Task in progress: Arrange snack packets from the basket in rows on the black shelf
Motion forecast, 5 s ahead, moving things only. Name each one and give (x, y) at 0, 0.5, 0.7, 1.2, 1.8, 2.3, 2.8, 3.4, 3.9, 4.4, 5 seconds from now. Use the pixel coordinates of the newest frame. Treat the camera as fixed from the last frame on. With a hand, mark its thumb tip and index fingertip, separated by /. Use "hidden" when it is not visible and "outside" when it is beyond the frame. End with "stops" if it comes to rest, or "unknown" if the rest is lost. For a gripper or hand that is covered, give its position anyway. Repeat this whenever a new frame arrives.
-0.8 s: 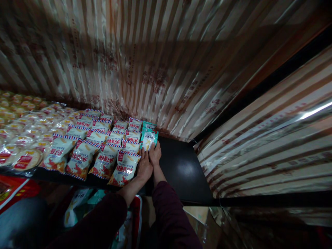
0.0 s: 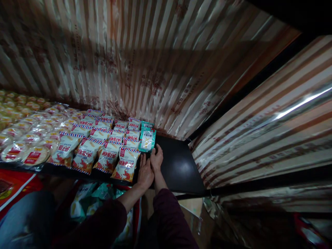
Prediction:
teal and white snack packet: hidden hidden hidden (84, 196) (87, 193) (87, 193) (88, 201) (85, 212) (85, 208) (92, 212) (99, 214)
left hand: (150, 167)/(150, 159) (140, 196)/(147, 182) (128, 211)/(139, 194) (96, 220)/(105, 206) (88, 207)/(90, 194) (87, 200)/(90, 191) (85, 206)/(89, 198) unknown
right hand: (156, 149)/(157, 145) (152, 170)/(150, 162) (136, 189)/(133, 181) (105, 220)/(100, 216) (103, 215)/(98, 212) (102, 208)/(98, 203) (94, 209)/(93, 207) (89, 219)/(94, 208) (89, 221)/(96, 207) (93, 216)/(97, 206) (105, 213)/(108, 205)

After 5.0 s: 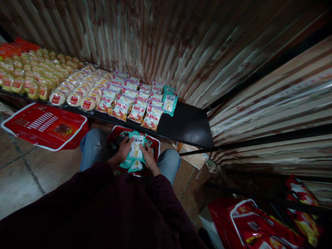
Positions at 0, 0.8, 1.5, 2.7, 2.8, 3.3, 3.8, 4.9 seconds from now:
teal and white snack packet: (136, 145) (137, 147) (139, 146) (136, 145) (136, 145) (138, 146) (139, 146) (145, 149)
left hand: (134, 137)/(133, 141) (133, 138)/(133, 144) (135, 147)/(137, 143) (135, 142)/(136, 141) (135, 142)/(136, 140) (137, 142)/(140, 142) (137, 143)/(138, 142) (141, 154)/(142, 144)

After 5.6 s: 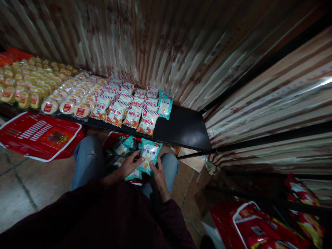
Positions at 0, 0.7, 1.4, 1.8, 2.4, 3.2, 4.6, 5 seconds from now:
teal and white snack packet: (149, 156) (158, 148) (166, 138) (170, 132) (171, 123) (167, 115) (165, 113) (166, 112)
left hand: (143, 158)/(142, 152) (155, 148)/(155, 147) (163, 137)/(163, 138) (166, 130)/(166, 129) (167, 134)/(167, 121) (165, 131)/(166, 119) stops
right hand: (151, 161)/(154, 152) (165, 151)/(166, 145) (174, 142)/(172, 139) (175, 134)/(171, 134) (176, 124)/(172, 127) (171, 116)/(168, 120) (170, 112)/(170, 111) (168, 114)/(170, 111)

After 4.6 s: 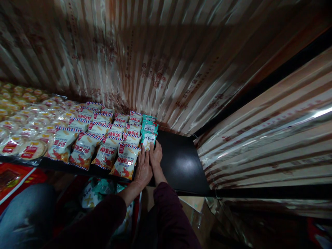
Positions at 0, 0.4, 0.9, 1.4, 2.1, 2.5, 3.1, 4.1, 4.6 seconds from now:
teal and white snack packet: hidden hidden hidden hidden (99, 197) (99, 194) (102, 204) (111, 213) (107, 219)
left hand: (146, 165)/(148, 150) (146, 164)/(148, 149) (148, 162)/(148, 150) (148, 169)/(152, 160) (132, 207)/(139, 194) (95, 201)/(99, 184) (107, 206)/(111, 197) (106, 224)/(111, 200) (107, 225)/(109, 203)
right hand: (153, 143)/(155, 140) (150, 145)/(154, 140) (151, 150)/(156, 144) (154, 162)/(154, 156) (139, 197)/(135, 188) (107, 202)/(109, 185) unknown

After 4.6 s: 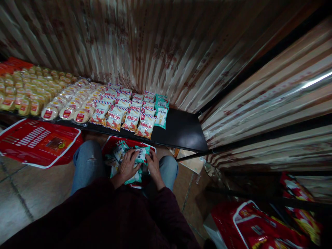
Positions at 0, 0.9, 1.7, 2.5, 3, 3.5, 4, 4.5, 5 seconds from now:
teal and white snack packet: (141, 156) (144, 159) (140, 155) (134, 151) (132, 152) (129, 150) (126, 149) (128, 152) (131, 155)
left hand: (139, 163)/(139, 152) (139, 163)/(140, 157) (135, 162)/(134, 154) (130, 159)/(125, 152) (130, 158)/(128, 151) (132, 155)/(129, 147) (131, 154)/(128, 149) (130, 156)/(130, 152) (132, 157)/(132, 153)
right hand: (146, 155)/(147, 149) (152, 146)/(149, 148) (148, 147)/(147, 145) unknown

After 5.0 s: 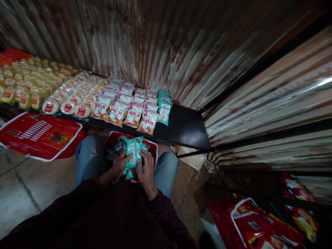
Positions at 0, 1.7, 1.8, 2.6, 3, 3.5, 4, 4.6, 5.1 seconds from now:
teal and white snack packet: (133, 151) (146, 153) (147, 154) (157, 150) (164, 143) (169, 134) (170, 127) (169, 122) (167, 119)
left hand: (134, 153)/(134, 149) (140, 161)/(143, 154) (140, 161)/(143, 153) (149, 160)/(153, 150) (155, 155)/(159, 143) (161, 148)/(164, 136) (163, 143)/(164, 130) (165, 140)/(167, 127) (164, 138)/(168, 127)

